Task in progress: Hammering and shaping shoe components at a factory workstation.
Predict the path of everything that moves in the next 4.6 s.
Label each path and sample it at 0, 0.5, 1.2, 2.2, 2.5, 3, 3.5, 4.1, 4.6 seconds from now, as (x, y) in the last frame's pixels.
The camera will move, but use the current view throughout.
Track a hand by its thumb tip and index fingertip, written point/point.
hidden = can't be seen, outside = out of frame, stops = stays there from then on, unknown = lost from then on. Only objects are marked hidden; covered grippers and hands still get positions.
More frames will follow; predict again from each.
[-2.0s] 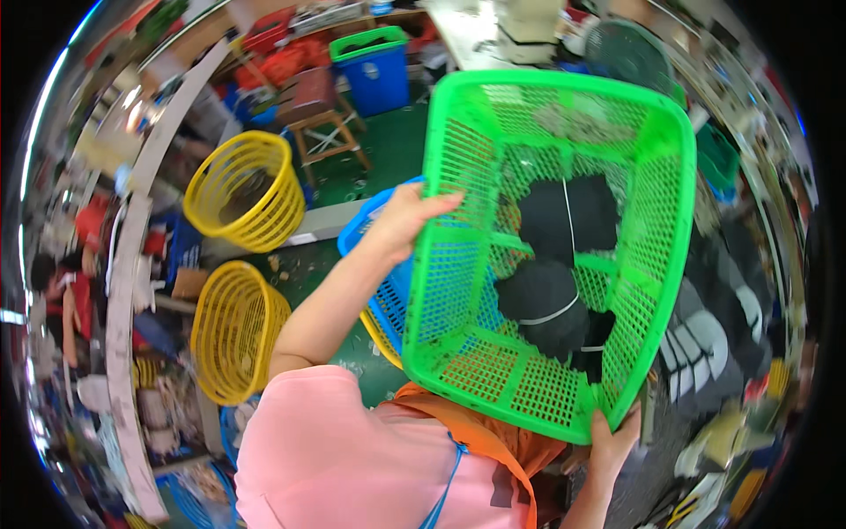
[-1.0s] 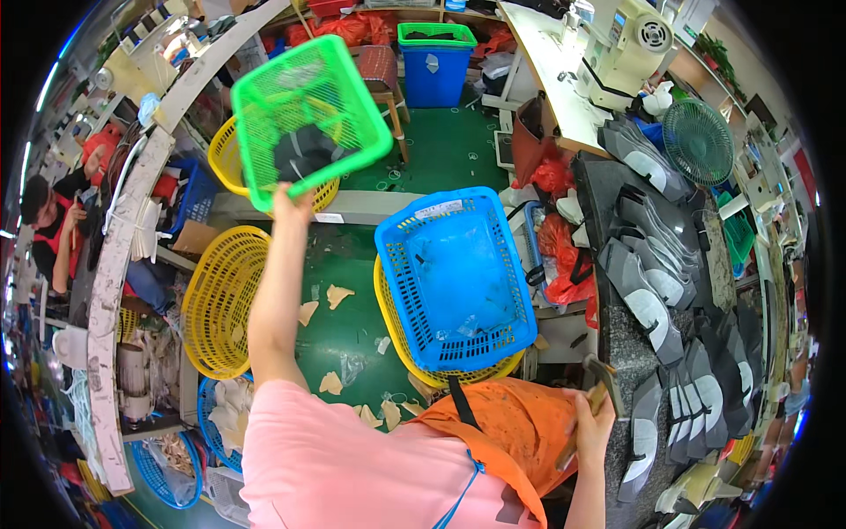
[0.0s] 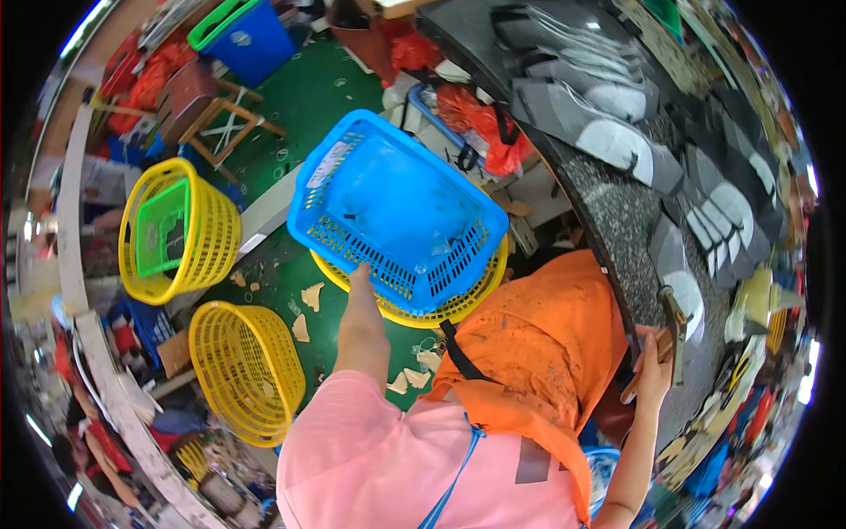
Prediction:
hammer with wooden handle: (668, 340) (668, 359) (655, 353) (691, 378) (665, 332) (669, 323) (611, 283) (574, 179) (588, 176)
gray shoe piece with white patch: (679, 288) (679, 288) (679, 288) (685, 346) (673, 339) (637, 307) (672, 290) stops
left hand: (372, 266)/(369, 267) (354, 288)/(351, 287) (368, 298)/(358, 291) (679, 329)/(681, 321) (650, 316)/(657, 313) (592, 246)/(599, 235) (435, 213)/(440, 204) (441, 294)/(437, 291) (460, 296)/(464, 285)
right hand: (646, 336)/(643, 332) (650, 350)/(651, 351) (637, 352)/(632, 351) (676, 371)/(698, 349) (661, 325)/(675, 318) (670, 328)/(676, 330) (608, 293)/(616, 288) (555, 199)/(553, 173) (566, 202)/(573, 155)

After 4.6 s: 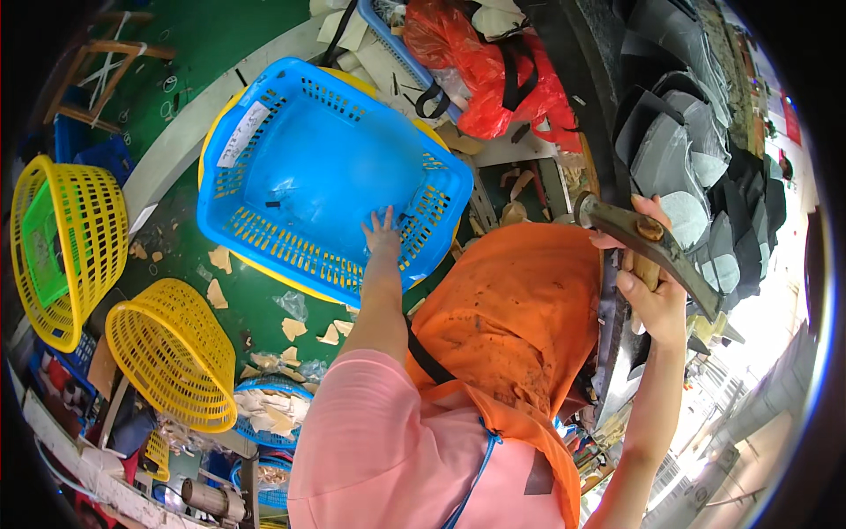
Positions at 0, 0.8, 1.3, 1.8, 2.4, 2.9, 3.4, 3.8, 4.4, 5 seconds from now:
hammer with wooden handle: (648, 251) (633, 213) (639, 213) (681, 251) (560, 146) (603, 370) (611, 363) (610, 364) (627, 399) (623, 385)
gray shoe piece with white patch: (651, 332) (651, 332) (651, 332) (651, 332) (651, 332) (651, 332) (651, 332) (651, 332) (617, 349) (615, 367)
left hand: (395, 239)/(398, 225) (334, 368)/(337, 360) (361, 261)/(361, 250) (360, 255)/(359, 255) (346, 215)/(341, 211) (325, 191)/(329, 186) (330, 190)/(321, 184) (602, 320)/(606, 324) (615, 351)/(622, 338) (614, 350)/(619, 348)
right hand: (614, 277)/(631, 197) (604, 245)/(603, 196) (607, 239)/(602, 207) (615, 223)/(610, 196) (541, 188)/(565, 152) (589, 387)/(600, 367) (603, 378)/(603, 367) (606, 370)/(613, 352) (619, 398)/(627, 387) (618, 395)/(621, 393)

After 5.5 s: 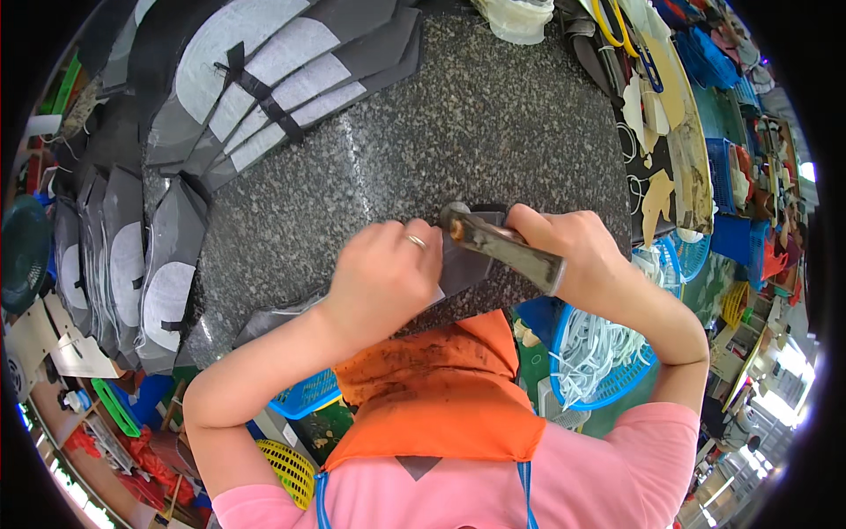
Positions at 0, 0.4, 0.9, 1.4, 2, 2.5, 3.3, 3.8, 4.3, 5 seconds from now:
hammer with wooden handle: (500, 245) (528, 215) (504, 242) (496, 248) (512, 226) (520, 215) (463, 257) (443, 257) (412, 282) (367, 310)
gray shoe piece with white patch: (443, 282) (432, 287) (437, 286) (423, 288) (436, 266) (441, 242) (414, 264) (386, 277) (381, 284) (388, 259)
left hand: (417, 249)/(431, 236) (413, 265)/(427, 246) (420, 262)/(426, 251) (411, 260)/(419, 245) (418, 236)/(427, 225) (422, 221)/(429, 201) (380, 259)/(390, 240) (358, 280)/(359, 269) (332, 299)/(333, 291) (315, 318)/(309, 309)
right hand: (515, 254)/(526, 230) (515, 238)/(520, 223) (506, 259)/(515, 240) (507, 254)/(522, 235) (518, 242)/(530, 222) (523, 228)/(535, 215) (469, 251)/(485, 237) (443, 273)/(463, 249) (412, 291)/(430, 270) (373, 312)/(395, 290)

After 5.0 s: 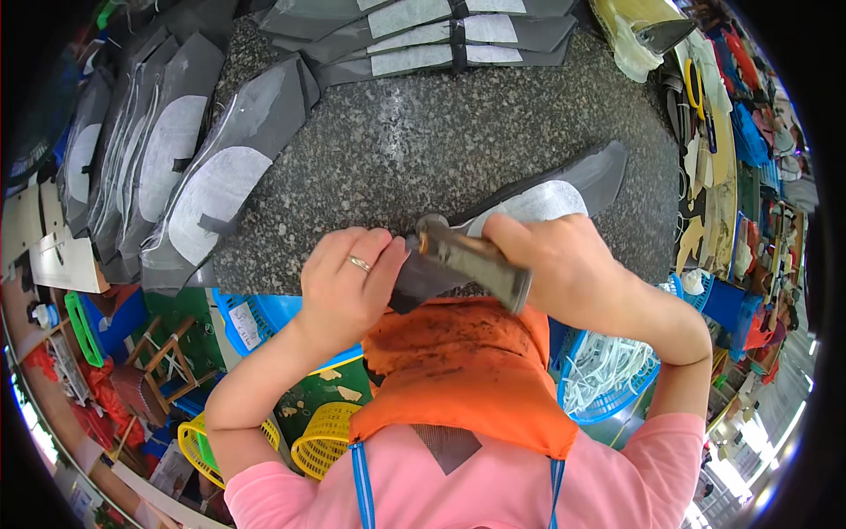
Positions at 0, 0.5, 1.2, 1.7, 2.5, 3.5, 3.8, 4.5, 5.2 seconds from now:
hammer with wooden handle: (472, 261) (675, 207) (561, 174) (482, 112) (596, 243) (580, 231) (612, 218) (598, 232) (588, 225)
gray shoe piece with white patch: (522, 212) (554, 204) outside stops
gray shoe piece with white patch: (219, 189) (219, 189) (343, 223) (426, 309) (482, 266) (500, 271) (516, 245) (544, 235) (526, 236)
gray shoe piece with white patch and loose cord: hidden hidden (399, 142) (378, 206) (457, 119) stops
left hand: (392, 262)/(397, 248) (524, 240)/(561, 176) (350, 204)/(337, 187) (375, 322)/(386, 301) (519, 219)/(524, 201) (484, 248)/(495, 238) (509, 214)/(500, 203) (514, 222)/(532, 208) (502, 220)/(515, 203)
right hand: (480, 264)/(508, 247) (620, 212)/(625, 185) (538, 202)/(547, 179) (483, 163)/(493, 134) (607, 261)/(618, 243) (577, 248)/(593, 235) (602, 240)/(610, 229) (597, 242)/(613, 232) (588, 245)/(604, 232)

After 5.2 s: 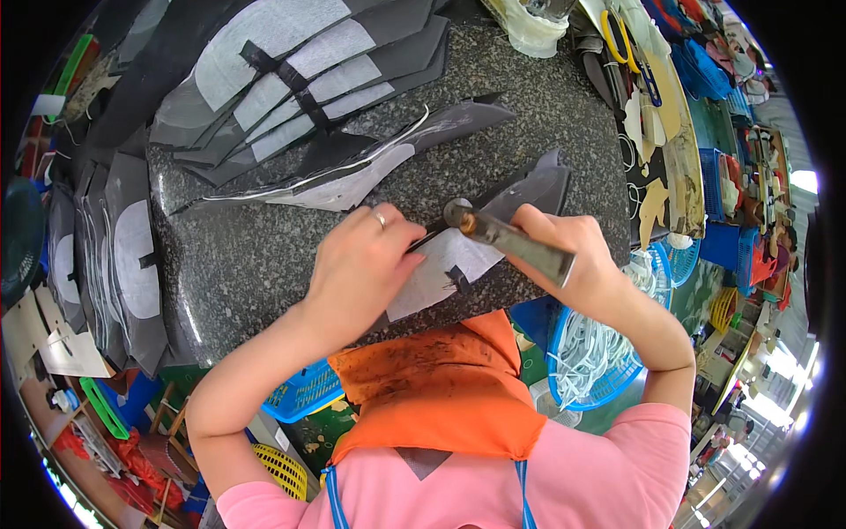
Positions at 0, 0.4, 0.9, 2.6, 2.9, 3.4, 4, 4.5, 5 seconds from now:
hammer with wooden handle: (508, 238) (472, 271) (442, 286) (603, 207) (607, 184) (469, 182) (486, 224) (515, 249) (491, 259)
gray shoe piece with white patch: (447, 264) (429, 281) (418, 293) (454, 253) outside (229, 12) stops
gray shoe piece with white patch and loose cord: (346, 176) (346, 176) (346, 176) (346, 176) (346, 176) (371, 310) (385, 316) (385, 302) (414, 299)
left hand: (415, 257)/(421, 239) (392, 276)/(396, 266) (364, 295)/(364, 288) (410, 304)/(408, 229) (224, 61)/outside (396, 277)/(390, 240) (422, 265)/(410, 266) (425, 253)/(426, 237) (403, 283)/(412, 269)
right hand: (512, 259)/(527, 242) (475, 273)/(498, 256) (456, 290)/(466, 274) (546, 208)/(552, 200) (572, 186)/(574, 184) (441, 236)/(450, 179) (468, 263)/(471, 222) (527, 272)/(541, 258) (502, 264)/(515, 246)

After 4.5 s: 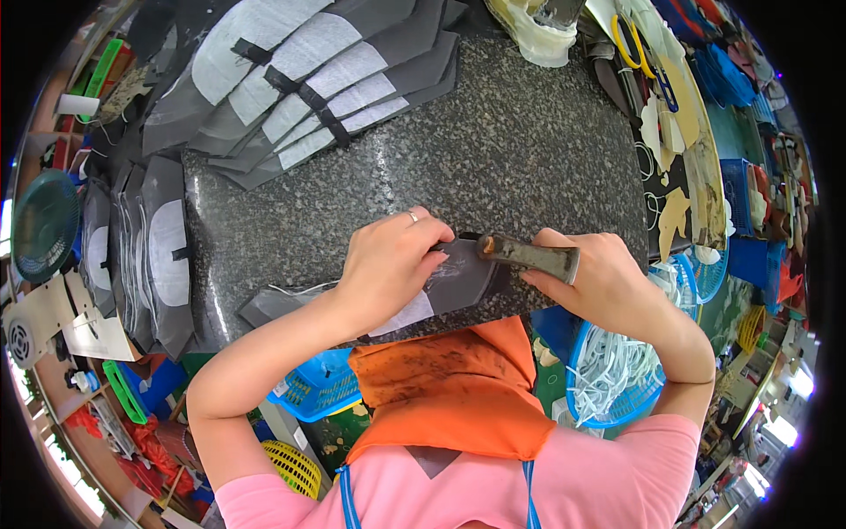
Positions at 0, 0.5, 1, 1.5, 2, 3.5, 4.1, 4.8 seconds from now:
hammer with wooden handle: (526, 255) (502, 264) (499, 258) (538, 211) (524, 217) (420, 284) (367, 325) (488, 177)
gray shoe piece with white patch and loose cord: (403, 304) (431, 302) (405, 310) (471, 257) (478, 244) (422, 283) (434, 242) (418, 262)
left hand: (440, 258)/(441, 242) (418, 285)/(425, 272) (399, 278)/(382, 278) (434, 254)/(444, 248) (431, 252)/(439, 237) (329, 306)/(336, 295) (309, 317)/(304, 306) (384, 325)/(351, 269)
right hand: (537, 277)/(551, 264) (513, 270)/(525, 252) (505, 269)/(528, 253) (536, 226)/(551, 217) (526, 229)/(534, 214) (408, 295)/(435, 275) (369, 315)/(395, 293) (452, 203)/(456, 177)

